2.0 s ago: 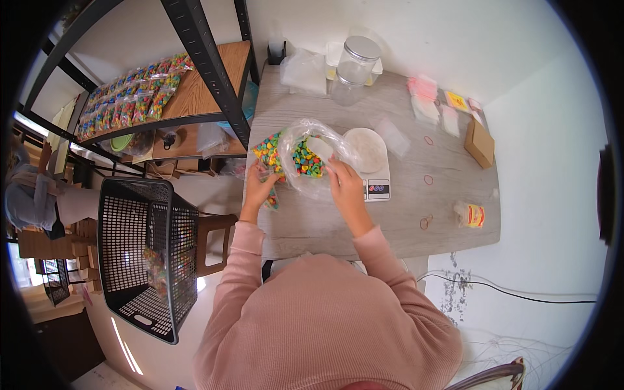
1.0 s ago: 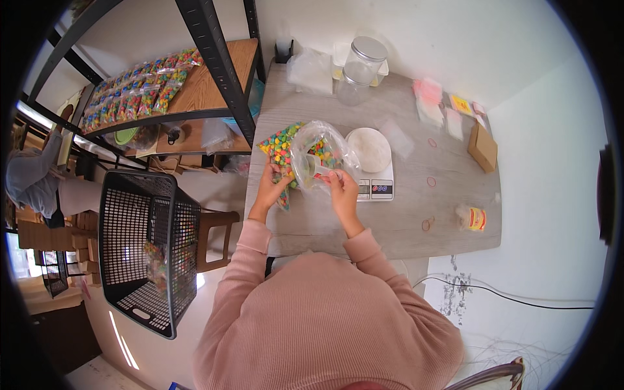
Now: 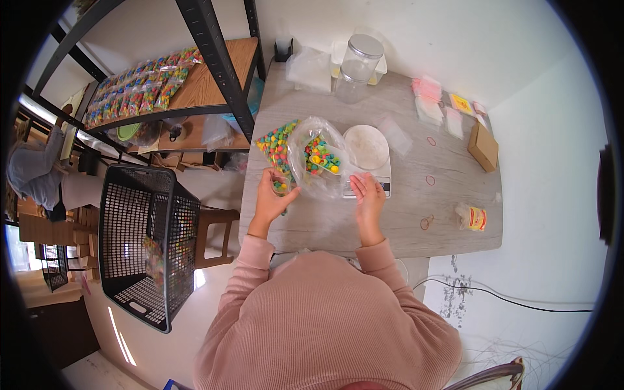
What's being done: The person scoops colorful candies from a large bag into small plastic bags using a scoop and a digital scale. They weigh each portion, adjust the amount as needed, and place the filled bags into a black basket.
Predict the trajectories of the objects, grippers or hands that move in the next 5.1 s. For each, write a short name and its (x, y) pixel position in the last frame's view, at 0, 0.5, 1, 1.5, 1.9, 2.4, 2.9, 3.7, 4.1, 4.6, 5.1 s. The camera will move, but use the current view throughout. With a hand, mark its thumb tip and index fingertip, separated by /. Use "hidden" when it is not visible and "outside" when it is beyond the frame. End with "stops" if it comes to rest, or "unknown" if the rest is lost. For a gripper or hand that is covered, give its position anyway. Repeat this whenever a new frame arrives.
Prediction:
clear plastic scoop: (325, 162) (329, 178) (328, 174) (325, 173) (325, 169) (321, 177) (320, 178) (313, 168) (307, 175) (304, 167) hidden
small plastic bag of candies: (281, 187) (299, 193) (307, 193) (308, 188) (301, 183) (302, 182) (299, 179) (272, 185) (279, 189) (306, 185) (321, 196)
left hand: (296, 189)/(278, 176) (314, 199)/(298, 177) (321, 200)/(308, 174) (325, 192)/(308, 170) (318, 187)/(298, 170) (317, 187)/(298, 166) (316, 185)/(296, 164) (293, 188)/(269, 173) (303, 195)/(274, 169) (322, 198)/(297, 171) (316, 178)/(312, 174)
right hand: (369, 174)/(362, 175) (370, 156)/(365, 162) (357, 142)/(353, 147) (353, 145)/(350, 147) (362, 148)/(356, 153) (347, 181)/(351, 175) (346, 192)/(350, 186) (339, 177)/(337, 173) (321, 190)/(332, 178) (311, 196)/(318, 176) (325, 179)/(322, 175)

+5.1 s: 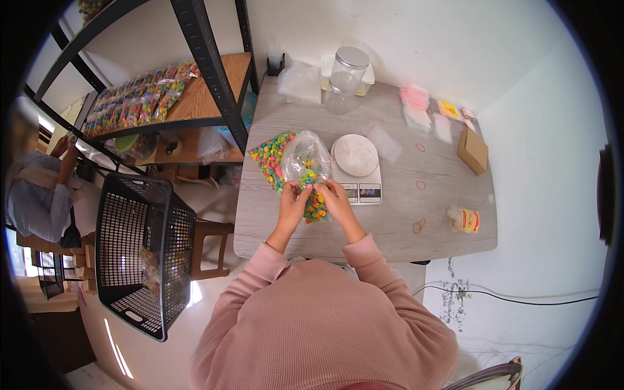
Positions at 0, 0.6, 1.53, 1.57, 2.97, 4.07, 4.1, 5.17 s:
small plastic bag of candies: (313, 204) (327, 200) (334, 203) (337, 203) (331, 189) (329, 181) (329, 182) (330, 191)
left hand: (307, 186)/(304, 182) (315, 184)/(317, 182) (308, 185)/(319, 183) (309, 184)/(321, 182) (312, 175)/(315, 169) (339, 189)/(332, 168) (339, 189)/(332, 168) (336, 184)/(334, 169)
right hand: (316, 187)/(314, 183) (325, 181)/(323, 180) (329, 179)/(329, 180) (332, 177)/(331, 178) (315, 171)/(319, 171) (341, 169)/(338, 154) (341, 169)/(339, 154) (347, 174)/(355, 150)

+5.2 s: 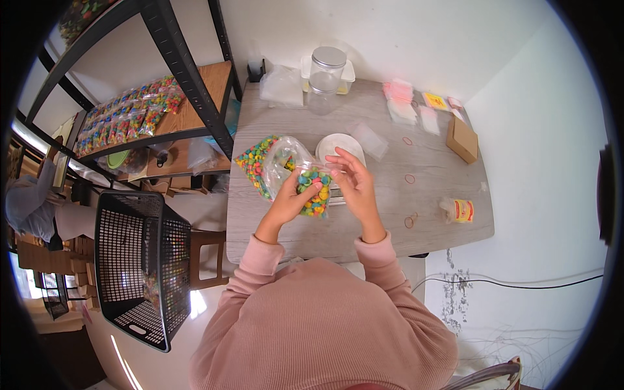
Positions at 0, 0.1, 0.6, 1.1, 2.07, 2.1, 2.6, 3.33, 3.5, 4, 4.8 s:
small plastic bag of candies: (314, 192) (313, 188) (314, 188) (316, 201) (318, 201) (318, 201) (319, 201) stops
left hand: (319, 185)/(317, 170) (320, 183)/(317, 168) (313, 176)/(314, 166) (309, 187)/(312, 182) (304, 189)/(308, 183) stops
right hand: (330, 173)/(336, 149) (327, 176)/(334, 150) (329, 178)/(334, 157) (321, 186)/(324, 175) (314, 187)/(313, 184) (314, 186)/(313, 183) (312, 185)/(311, 184) (312, 186)/(312, 187) (312, 185)/(312, 186) (310, 182)/(312, 185) (312, 180)/(312, 176)

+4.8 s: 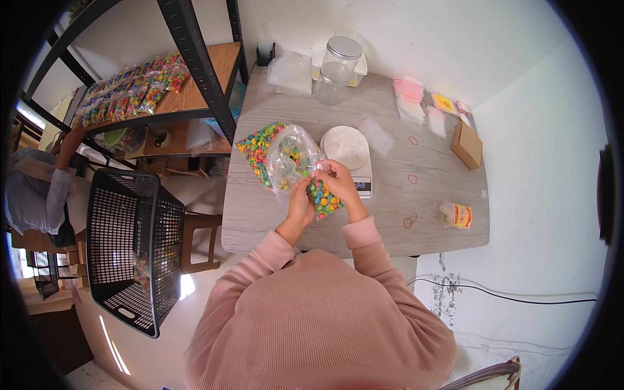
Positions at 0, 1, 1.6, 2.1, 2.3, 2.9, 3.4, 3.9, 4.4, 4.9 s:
small plastic bag of candies: (323, 195) (324, 182) (348, 144) (348, 144) (348, 144) (349, 162) (274, 189) (262, 189) (273, 198) (279, 206)
left hand: (306, 177)/(309, 175) (326, 191)/(316, 162) (234, 186)/(232, 174) (236, 179)/(234, 166) (235, 179)/(233, 166) (252, 173)/(248, 157) (252, 174)/(254, 170) (236, 175)/(236, 172) (255, 183)/(255, 179) (269, 193)/(266, 189)
right hand: (315, 172)/(315, 168) (347, 167)/(350, 161) (378, 152)/(379, 153) (383, 161)/(383, 165) (378, 159)/(379, 163) (359, 144)/(359, 143) (284, 170)/(283, 164) (275, 169)/(275, 165) (279, 181)/(280, 177) (278, 192)/(278, 185)

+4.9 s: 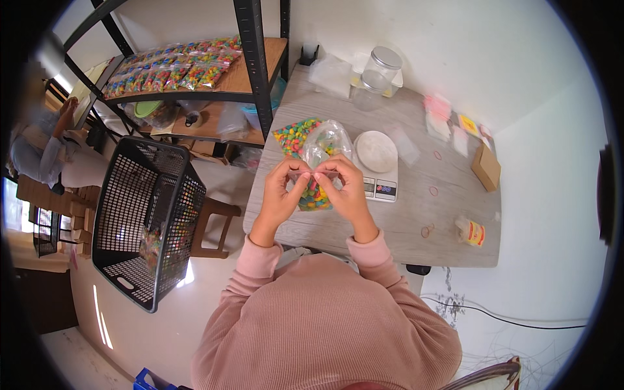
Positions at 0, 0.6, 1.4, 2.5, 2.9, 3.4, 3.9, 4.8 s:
small plastic bag of candies: (313, 192) (284, 206) (129, 232) hidden hidden hidden hidden hidden
small empty clear plastic bag: hidden hidden hidden (406, 139) (406, 139) (406, 139) (409, 142) (416, 122)
left hand: (308, 175)/(306, 171) (264, 198)/(260, 198) (140, 230)/(128, 223) (243, 189)/(218, 176) (236, 220)/(212, 212) (256, 216)/(236, 206) (263, 214)/(250, 203) (279, 195)/(271, 183)
right hand: (317, 175)/(318, 169) (288, 196)/(293, 194) (278, 207)/(273, 197) (407, 163)/(414, 155) (400, 152)/(405, 149) (402, 151)/(403, 150) (397, 157)/(400, 153) (410, 145)/(408, 142)

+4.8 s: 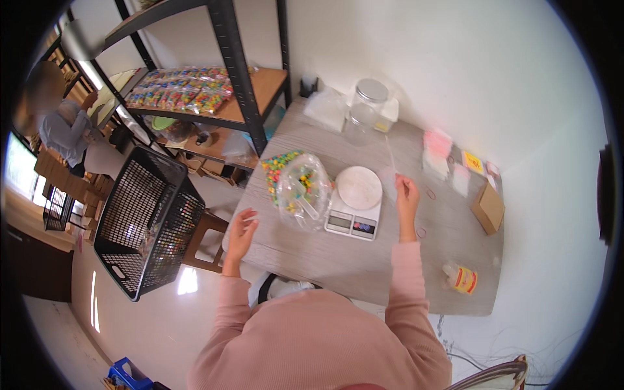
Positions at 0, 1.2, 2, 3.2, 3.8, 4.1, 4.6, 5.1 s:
small empty clear plastic bag: (392, 158) (200, 213) (261, 242) (258, 241) (253, 229) (246, 225) (250, 232) (255, 232)
left hand: (255, 220)/(251, 208) (242, 231)/(240, 233) (293, 252)/(277, 244) (263, 236)/(246, 221) (245, 225)/(248, 229) (247, 226)/(237, 214) (280, 248)/(274, 223) (273, 246)/(262, 227)
right hand: (395, 182)/(395, 179) (236, 230)/(239, 220) (301, 240)/(299, 236) (287, 242)/(287, 232) (283, 234)/(284, 220) (282, 234)/(284, 217) (274, 244)/(280, 230) (309, 214)/(318, 207)

